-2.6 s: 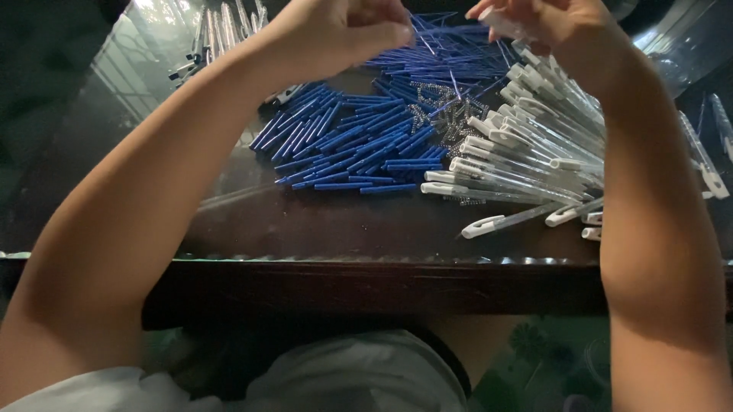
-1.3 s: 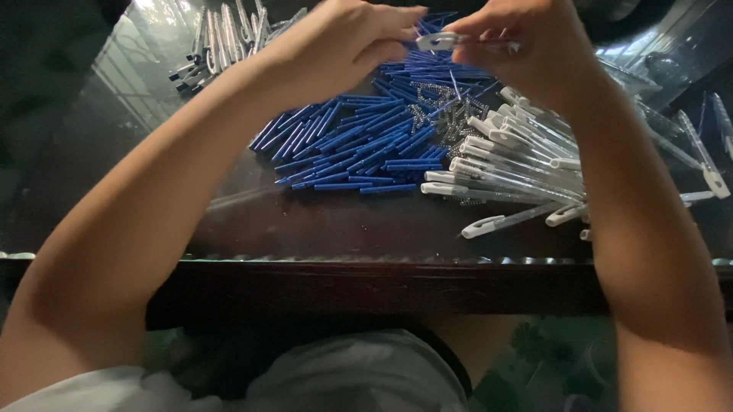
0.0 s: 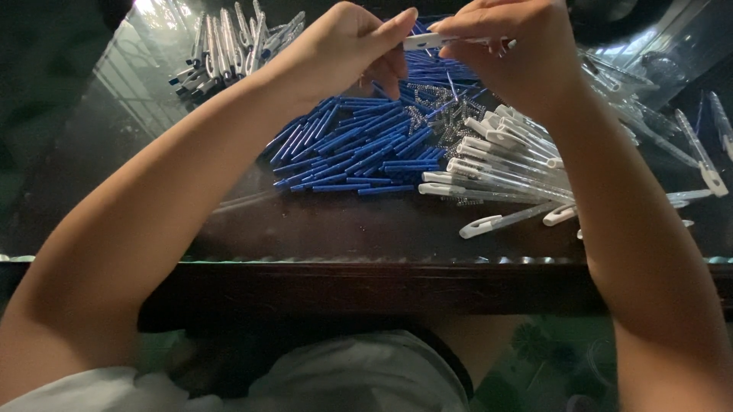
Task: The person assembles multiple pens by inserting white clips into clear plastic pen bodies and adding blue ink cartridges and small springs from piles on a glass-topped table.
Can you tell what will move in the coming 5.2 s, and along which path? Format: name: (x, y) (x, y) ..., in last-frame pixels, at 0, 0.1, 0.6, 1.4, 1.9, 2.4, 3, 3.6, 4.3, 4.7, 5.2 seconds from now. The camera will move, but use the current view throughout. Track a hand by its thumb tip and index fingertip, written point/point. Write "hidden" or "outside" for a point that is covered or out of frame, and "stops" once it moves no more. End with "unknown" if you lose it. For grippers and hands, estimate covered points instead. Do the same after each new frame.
clear pen with white clip: hidden hidden hidden (541, 13) (509, 79) (500, 71) (481, 74) (482, 79) (473, 22) (459, 69) (520, 28)
left hand: (412, 28)/(406, 77) (411, 31)/(407, 77) (393, 46)/(378, 53) (325, 49)/(322, 42) (391, 73)/(355, 76) (472, 98)/(461, 92) (456, 65)/(451, 62) (461, 68)/(452, 61) (421, 52)/(410, 20) (365, 109)/(363, 100) (365, 60)/(370, 53)
right hand: (439, 45)/(438, 35) (439, 48)/(436, 36) (518, 54)/(536, 1) (547, 15)/(524, 2) (479, 98)/(485, 94) (474, 108)/(455, 88) (456, 101)/(430, 102) (451, 105)/(424, 99) (460, 43)/(471, 49) (458, 84)/(456, 77) (525, 57)/(511, 47)

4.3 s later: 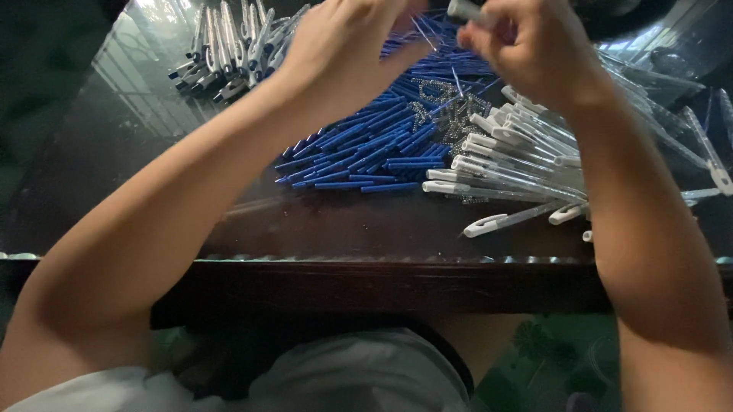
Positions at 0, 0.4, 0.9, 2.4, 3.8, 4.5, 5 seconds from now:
clear pen with white clip: (479, 15) (463, 64) (526, 22) outside (448, 58) (463, 32) (459, 30)
left hand: (425, 46)/(415, 12) (368, 104)/(366, 95) (369, 54)/(373, 47) (393, 15)/(386, 34) (409, 74)/(442, 11) (404, 41)/(397, 29) (419, 51)/outside
right hand: (466, 36)/(476, 43) (462, 79)/(460, 72) (531, 52)/(517, 41) (500, 8)/(480, 6) (426, 60)/(429, 53) (440, 46)/(450, 25) (437, 38)/(445, 16)

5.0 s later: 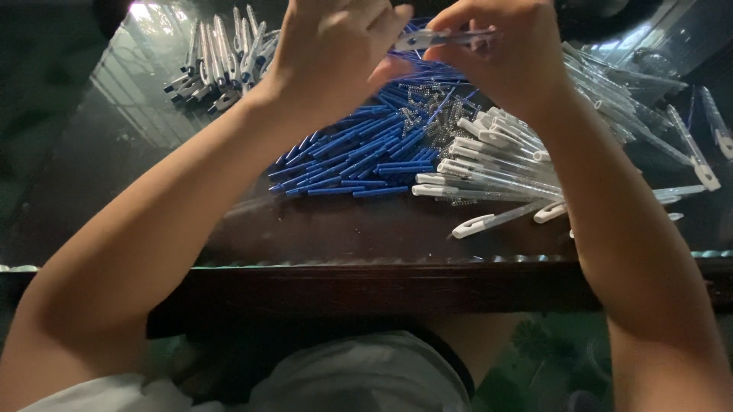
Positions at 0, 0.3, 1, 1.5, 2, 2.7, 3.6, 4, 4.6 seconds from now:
clear pen with white clip: hidden hidden hidden (467, 75) (465, 94) (470, 86) (475, 70) (480, 88) (456, 84)
left hand: (407, 59)/(404, 8) outside (262, 62)/(248, 41) (366, 62)/(335, 63) (387, 96)/(356, 92) (408, 112)/(379, 112) (446, 94)/(429, 96) (412, 64)/(397, 92) (424, 84)/(420, 87)
right hand: (423, 46)/(430, 25) (474, 66)/(487, 16) (513, 77)/(529, 72) (463, 111)/(467, 96) (452, 122)/(454, 123) (463, 106)/(458, 108) (451, 102)/(446, 90) (453, 119)/(451, 111) (451, 99)/(431, 88)

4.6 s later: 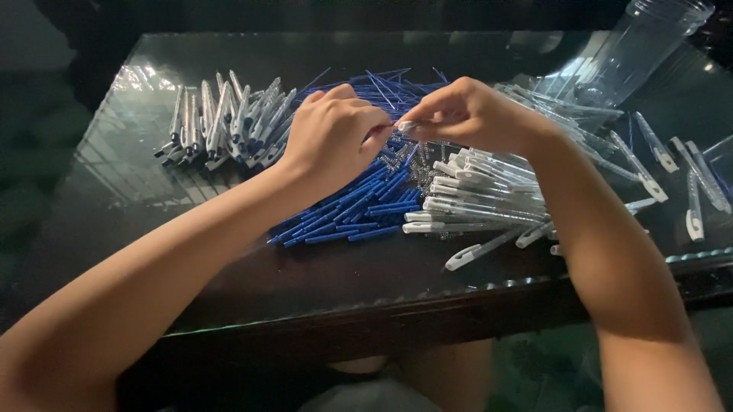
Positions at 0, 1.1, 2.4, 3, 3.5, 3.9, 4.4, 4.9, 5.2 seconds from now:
clear pen with white clip: (417, 126) (441, 77) (427, 111) (452, 100) (446, 108) (438, 106) (422, 98) (417, 98) (414, 101)
blue ink cartridge: hidden hidden hidden hidden (302, 79) (317, 76) (337, 87) (357, 99) (370, 106)
left hand: (388, 127)/(385, 131) (312, 131)/(321, 128) (374, 121)/(360, 95) (318, 129)/(334, 117) (331, 116)/(338, 110) (345, 110)/(357, 96) (377, 112)/(356, 111) (363, 98)/(336, 103) (378, 104)/(348, 103)
right hand: (415, 139)/(395, 130) (426, 73)/(414, 82) (423, 122)/(398, 113) (446, 111)/(426, 101) (456, 121)/(416, 114) (428, 122)/(406, 110) (418, 106)/(401, 75) (407, 114)/(397, 94) (404, 119)/(395, 98)

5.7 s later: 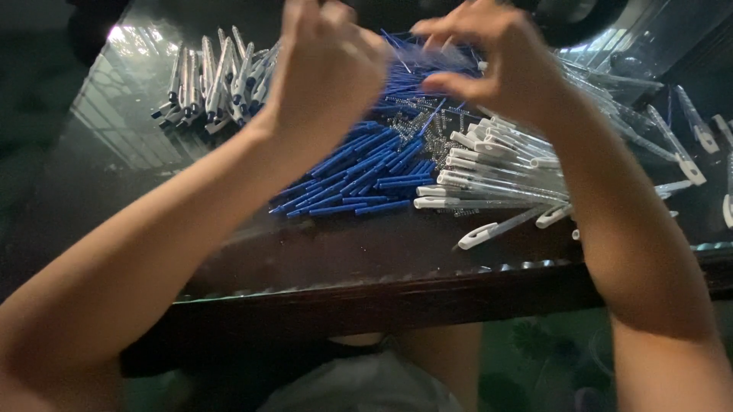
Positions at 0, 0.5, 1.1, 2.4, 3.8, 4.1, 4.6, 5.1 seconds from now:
clear pen with white clip: hidden hidden (526, 84) (454, 80) (446, 90) (446, 93) (437, 73) (483, 71)
small metal spring: hidden hidden hidden (409, 69) (428, 82) hidden hidden hidden
left hand: (360, 48)/(352, 49) (224, 123)/(219, 71) (292, 97)/(294, 84) (397, 71)/(393, 79) (417, 78)/(404, 89) (422, 92)/(413, 91) (411, 65)/(420, 75) (343, 101)/(368, 77)
right hand: (428, 85)/(417, 31) (497, 98)/(505, 83) (508, 43)/(475, 40) (402, 112)/(402, 4) (406, 123)/(408, 12) (409, 125)/(408, 13) (421, 92)/(402, 32) (466, 22)/(456, 45)

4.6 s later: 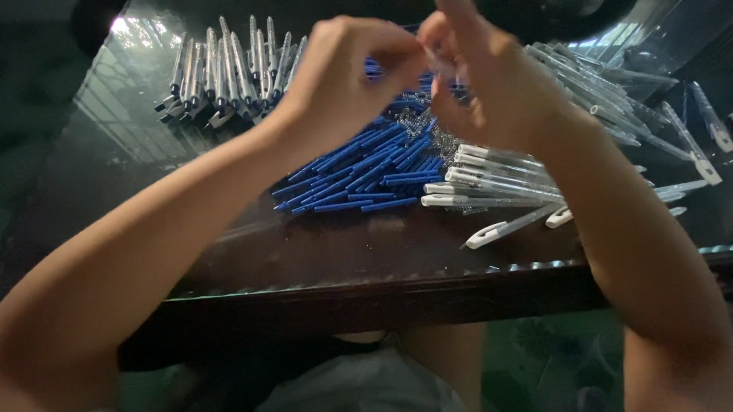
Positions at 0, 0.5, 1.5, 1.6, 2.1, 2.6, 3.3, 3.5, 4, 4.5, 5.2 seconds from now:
clear pen with white clip: (447, 66) (493, 65) (475, 55) (476, 52) (451, 73) (474, 68) (478, 64) (479, 64) (461, 63) (456, 61) (445, 77)
left hand: (421, 58)/(430, 68) (349, 94)/(376, 70) (351, 48)/(355, 43) (352, 45)/(351, 42) (410, 76)/(400, 29) (376, 113)/(372, 107) (365, 64)/(355, 66) (366, 64)/(355, 65) (391, 64)/(387, 68) (408, 72)/(392, 71) (394, 66)/(388, 58)
right hand: (429, 85)/(412, 23) (477, 15)/(466, 38) (473, 64)/(444, 49) (482, 60)/(444, 47) (448, 81)/(419, 71) (499, 79)/(449, 64) (496, 75)/(452, 66) (510, 81)/(452, 64) (443, 79)/(432, 46) (430, 81)/(432, 58) (427, 96)/(412, 58)

